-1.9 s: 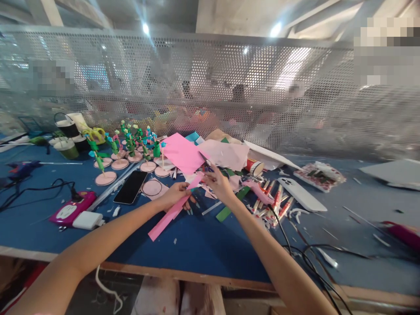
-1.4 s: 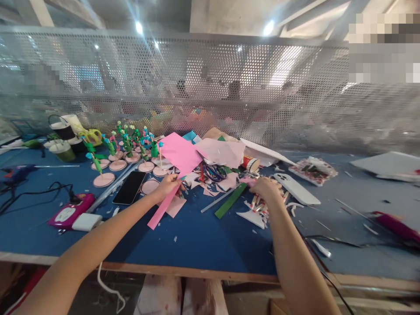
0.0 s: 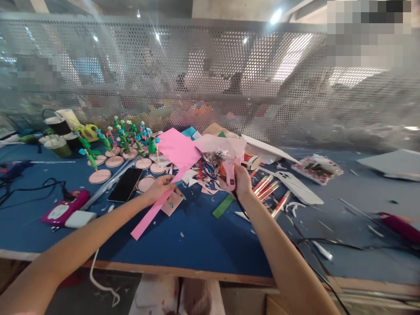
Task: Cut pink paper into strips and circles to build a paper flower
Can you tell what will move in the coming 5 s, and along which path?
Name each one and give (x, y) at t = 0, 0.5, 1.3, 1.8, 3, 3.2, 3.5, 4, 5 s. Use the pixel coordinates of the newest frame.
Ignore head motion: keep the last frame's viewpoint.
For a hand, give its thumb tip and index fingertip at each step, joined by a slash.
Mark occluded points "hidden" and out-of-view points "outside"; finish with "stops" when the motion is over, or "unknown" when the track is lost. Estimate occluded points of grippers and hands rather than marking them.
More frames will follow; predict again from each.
pink hot glue gun: (230, 169) (215, 169) (213, 175) (213, 175) (233, 167) stops
right hand: (230, 160)/(217, 172) (215, 179)/(216, 182) (202, 176)/(204, 180) (201, 177)/(204, 180) (219, 168)/(226, 176) (223, 167)/(221, 171) (222, 167)/(224, 176) (220, 169)/(217, 172) (218, 169)/(224, 177)

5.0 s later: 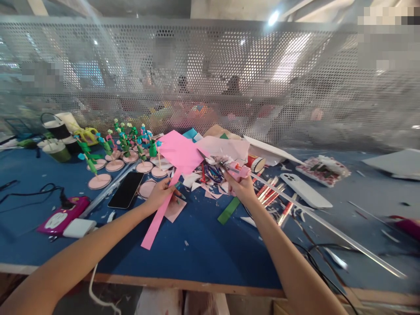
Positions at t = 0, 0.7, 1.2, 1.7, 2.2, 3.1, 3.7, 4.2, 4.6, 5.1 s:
long pink paper strip: (161, 211) (161, 210) (161, 211) (161, 207) (167, 185) (191, 158) (189, 186) (166, 187) (163, 142) (173, 130)
pink hot glue gun: (238, 173) (233, 177) (256, 174) (253, 184) stops
left hand: (181, 185)/(176, 185) (180, 185)/(176, 186) (181, 186)/(176, 184) (183, 183)/(181, 179) (196, 164)/(192, 159) (190, 165)/(199, 158) (202, 168)/(196, 170) (192, 158)/(191, 146) (172, 150)/(183, 149) (182, 148)/(185, 148)
right hand: (222, 173)/(229, 181) (216, 178)/(218, 183) (251, 180)/(263, 175) (227, 171)/(234, 159) (200, 153)/(189, 142) (193, 167)/(200, 173) (198, 148)/(210, 164) (197, 152)/(196, 163) (190, 160)/(193, 170) (184, 165)/(194, 172)

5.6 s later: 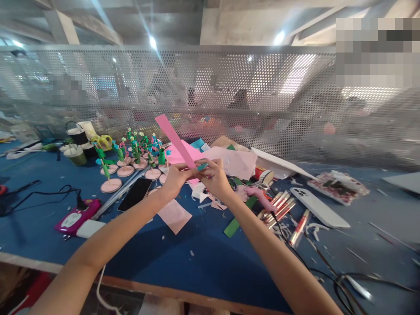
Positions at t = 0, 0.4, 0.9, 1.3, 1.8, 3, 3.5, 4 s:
long pink paper strip: (177, 142) (174, 142) (188, 149) (177, 147) (188, 146) (183, 148) (186, 150) (190, 177)
left hand: (203, 169)/(201, 166) (199, 169)/(197, 168) (201, 171)/(197, 167) (200, 172)/(197, 169) (201, 172)/(196, 168) (196, 165)/(192, 166) (198, 170)/(190, 171) (198, 178)/(201, 171)
right hand: (194, 171)/(191, 177) (190, 174)/(192, 175) (190, 174)/(195, 182) (189, 177)/(195, 184) (189, 176)/(195, 183) (187, 178)/(194, 185) (186, 180)/(191, 186) (191, 174)/(189, 180)

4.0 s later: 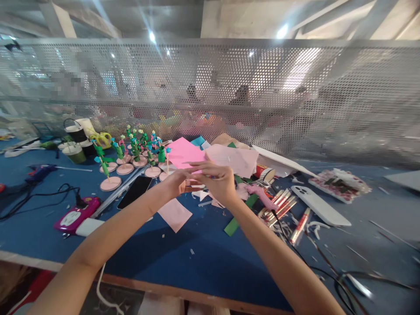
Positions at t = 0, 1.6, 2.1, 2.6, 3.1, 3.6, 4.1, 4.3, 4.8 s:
long pink paper strip: (190, 176) (209, 196) (182, 148) (186, 152) (191, 164) (194, 167) (194, 170) (195, 173) (200, 185)
left hand: (198, 176)/(201, 169) (204, 181)/(207, 183) (192, 155)/(187, 158) (193, 156)/(188, 157) (190, 165)/(201, 159) (191, 161)/(200, 161) (191, 163)/(197, 163) (196, 164)/(199, 166) (212, 172)/(198, 184)

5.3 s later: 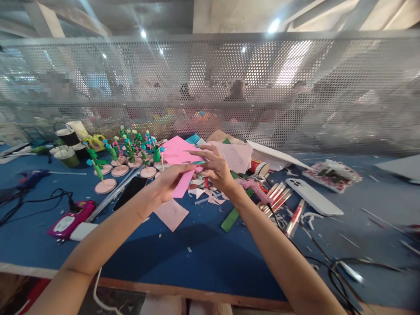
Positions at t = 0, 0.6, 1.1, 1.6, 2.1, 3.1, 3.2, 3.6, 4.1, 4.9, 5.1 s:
long pink paper strip: (184, 181) (185, 151) (194, 156) (194, 158) (199, 161) (198, 168) (198, 169) (192, 172) (193, 162) (187, 166) (188, 167)
left hand: (197, 162)/(198, 169) (181, 147)/(184, 164) (186, 160)/(193, 153) (184, 160)/(190, 155) (192, 172)/(190, 177) (208, 180)/(200, 181) (208, 181)/(203, 181) (187, 170)/(187, 163) (191, 157)/(184, 164) (184, 156)/(177, 170) (182, 157)/(177, 170)
right hand: (201, 175)/(193, 174) (193, 161)/(200, 169) (202, 151)/(205, 166) (200, 147)/(203, 161) (210, 143)/(208, 163) (203, 151)/(195, 163) (200, 154)/(192, 162) (196, 172)/(195, 169) (193, 164)/(203, 173) (191, 167)/(196, 176) (193, 165)/(195, 177)

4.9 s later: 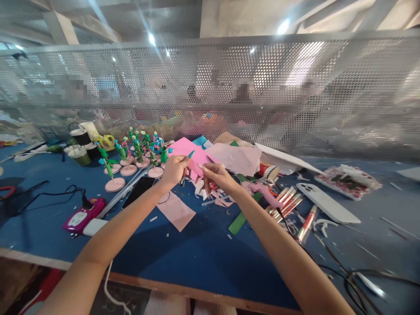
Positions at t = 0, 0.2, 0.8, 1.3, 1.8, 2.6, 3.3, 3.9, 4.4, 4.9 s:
long pink paper strip: (196, 167) (197, 168) (198, 169) (198, 174) (203, 166) (202, 174) (202, 169) (198, 174) hidden hidden
left hand: (192, 157)/(185, 171) (190, 158)/(185, 171) (203, 163)/(193, 172) (204, 173)/(193, 176) (201, 167)/(199, 173) (198, 173)/(208, 164) (199, 163)/(197, 163) (199, 171)/(203, 166) (202, 175)/(216, 165) (196, 174)/(200, 167)
right hand: (200, 168)/(205, 178) (202, 167)/(203, 178) (192, 177)/(202, 177) (197, 173)/(196, 180) (202, 159)/(205, 169) (196, 165)/(200, 167) (206, 154)/(191, 168) (191, 171)/(196, 181) (208, 166)/(216, 168) (200, 169)/(207, 175)

